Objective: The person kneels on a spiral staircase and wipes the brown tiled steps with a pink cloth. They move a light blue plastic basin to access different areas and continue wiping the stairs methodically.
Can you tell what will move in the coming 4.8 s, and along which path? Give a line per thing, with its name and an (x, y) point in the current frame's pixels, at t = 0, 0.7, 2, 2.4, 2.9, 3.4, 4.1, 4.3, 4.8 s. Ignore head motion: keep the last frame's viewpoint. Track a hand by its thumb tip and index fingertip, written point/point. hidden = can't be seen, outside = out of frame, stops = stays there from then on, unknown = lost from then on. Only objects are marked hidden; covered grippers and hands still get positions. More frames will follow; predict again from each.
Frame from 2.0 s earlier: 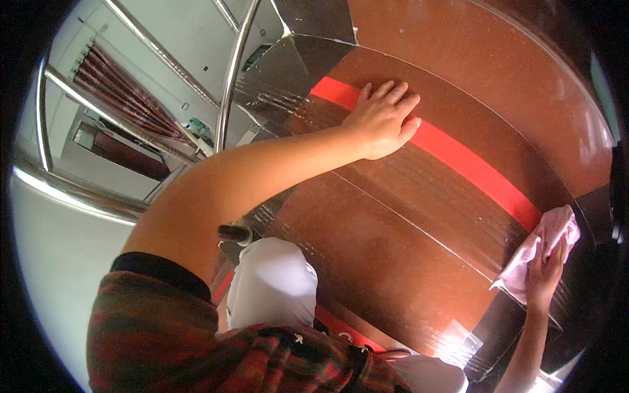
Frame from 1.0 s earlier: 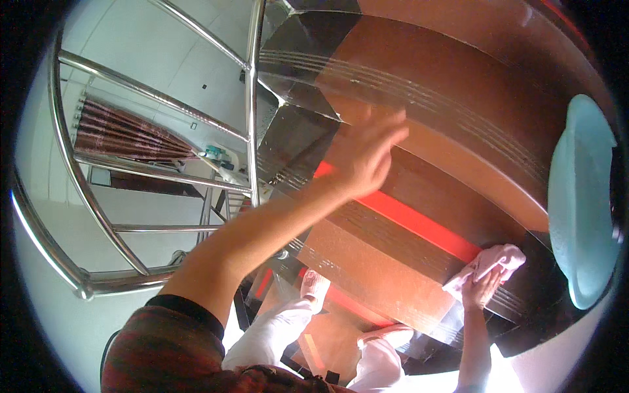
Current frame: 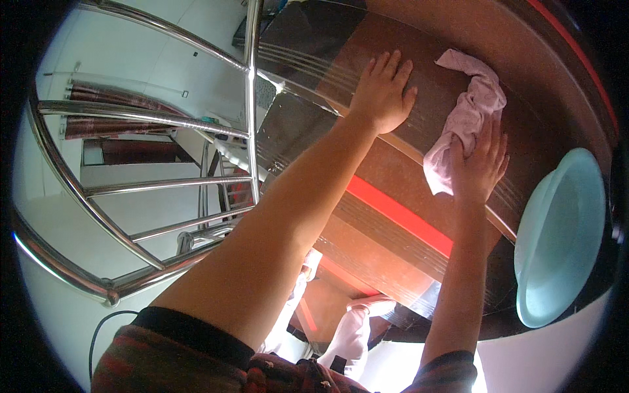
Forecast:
light blue plastic basin: (560, 238) (560, 238) (560, 236) (562, 265) hidden hidden hidden hidden hidden
left hand: (413, 88)/(408, 60) (409, 90)/(407, 63) (400, 92)/(401, 67) (398, 93)/(401, 68) (400, 92)/(402, 66) (400, 93)/(403, 67) (403, 97)/(404, 72) stops
right hand: (458, 136)/(490, 114) (452, 137)/(479, 116) (519, 301)/(516, 286) (515, 344)/(512, 325) unknown

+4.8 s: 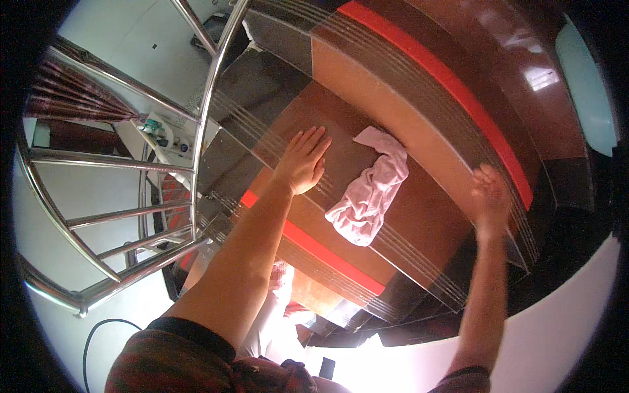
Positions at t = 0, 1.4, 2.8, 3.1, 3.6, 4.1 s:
left hand: (321, 159)/(328, 138) (310, 161)/(326, 138) (310, 165)/(326, 139) (311, 165)/(326, 140) (311, 171)/(327, 144) (311, 174)/(325, 146)
right hand: (480, 181)/(482, 168) (435, 255)/(448, 246) (436, 253)/(448, 244) (435, 255)/(449, 245) (434, 257)/(450, 248) (502, 176)/(510, 157)

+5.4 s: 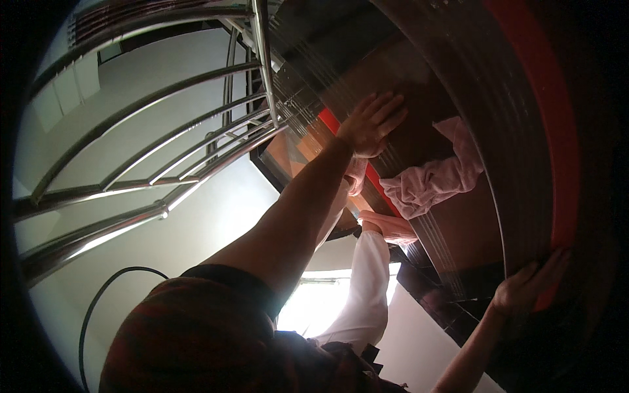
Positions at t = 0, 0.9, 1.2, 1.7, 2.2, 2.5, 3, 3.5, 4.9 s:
pink cloth: (437, 179) (437, 179) (437, 179) (437, 179) (435, 165) (399, 116) (329, 36) (361, 104) (446, 186)
left hand: (383, 137)/(407, 111) (380, 136)/(403, 110) (380, 131)/(401, 106) (389, 124)/(406, 102) (426, 196)/(454, 188) (413, 121)/(433, 102) (331, 15)/outside (377, 109)/(389, 83) (507, 154)/(546, 142)
right hand: (538, 265)/(560, 247) (534, 264)/(560, 247) (536, 255)/(563, 241) (544, 244)/(569, 236) (547, 240)/(570, 231) (549, 242)/(571, 231) (547, 244)/(570, 234) (546, 241)/(569, 234) (418, 194)/(434, 177)

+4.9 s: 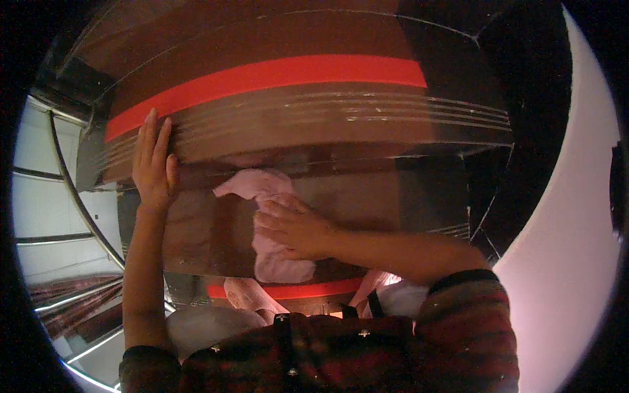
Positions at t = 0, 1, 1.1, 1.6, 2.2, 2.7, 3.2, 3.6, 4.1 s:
pink cloth: (273, 222) (453, 211) (459, 209) (488, 183) (477, 199) (507, 145) (486, 124) (340, 107) (272, 126)
left hand: (170, 150)/(168, 118) (170, 151)/(170, 124) (171, 150)/(171, 124) (174, 154)/(173, 127) (178, 154)/(175, 126) (180, 156)/(176, 129) (179, 155)/(176, 129) (181, 155)/(178, 129) (179, 156)/(173, 132)
right hand: (284, 256)/(261, 229) (448, 246)/(445, 226) (459, 238)/(455, 220) (511, 177)/(513, 159) (500, 199)/(499, 191) (534, 110)/(533, 92) (485, 105)/(493, 90) (302, 103)/(305, 72) (242, 127)/(243, 96)

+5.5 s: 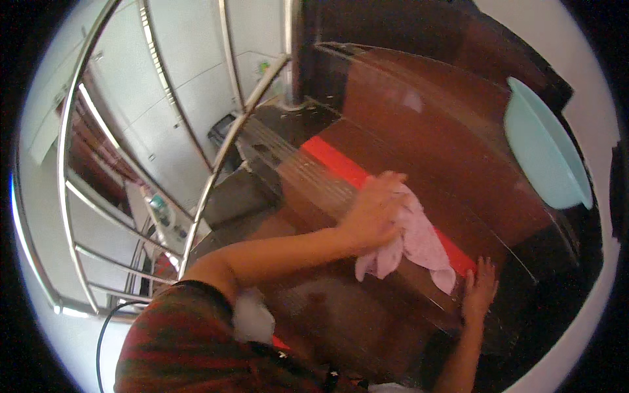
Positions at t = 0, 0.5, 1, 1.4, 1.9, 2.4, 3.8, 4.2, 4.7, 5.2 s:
pink cloth: (405, 236) (383, 213) (281, 142) (342, 186) (423, 246) (323, 137) (440, 233) (518, 293) (474, 274) (530, 307)
left hand: (399, 226)/(407, 201) (400, 229)/(404, 204) (292, 134)/(290, 121) (376, 198)/(368, 177) (444, 261)/(444, 247) (335, 120)/(323, 116) (412, 189)/(408, 166) stops

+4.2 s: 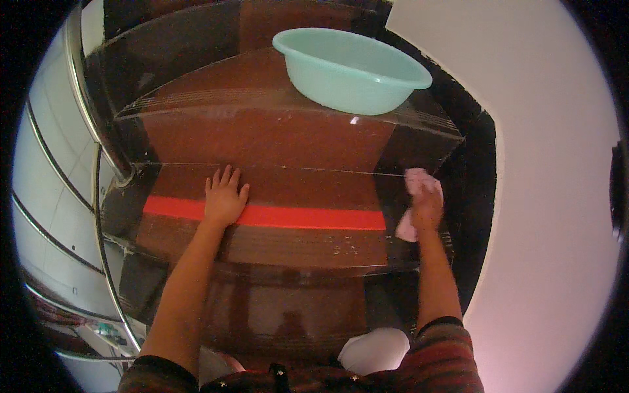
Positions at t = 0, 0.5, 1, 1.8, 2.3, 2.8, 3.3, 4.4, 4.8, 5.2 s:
pink cloth: (420, 198) (352, 216) (441, 202) (445, 224) (273, 234) (440, 233) (264, 236) (293, 201) (306, 203) (149, 145)
left hand: (246, 186)/(235, 169) (246, 185)/(236, 169) (245, 185)/(236, 169) (243, 185)/(235, 169) (242, 183)/(234, 168) (244, 185)/(235, 169) (250, 184)/(240, 171) (281, 211)/(275, 173) (301, 201)/(291, 177) (140, 144)/(141, 149)
right hand: (412, 197)/(416, 186) (348, 229)/(350, 207) (449, 205)/(445, 193) (437, 243)/(441, 227) (285, 267)/(271, 245) (437, 250)/(443, 232) (287, 263)/(274, 241) (341, 202)/(346, 186) stops

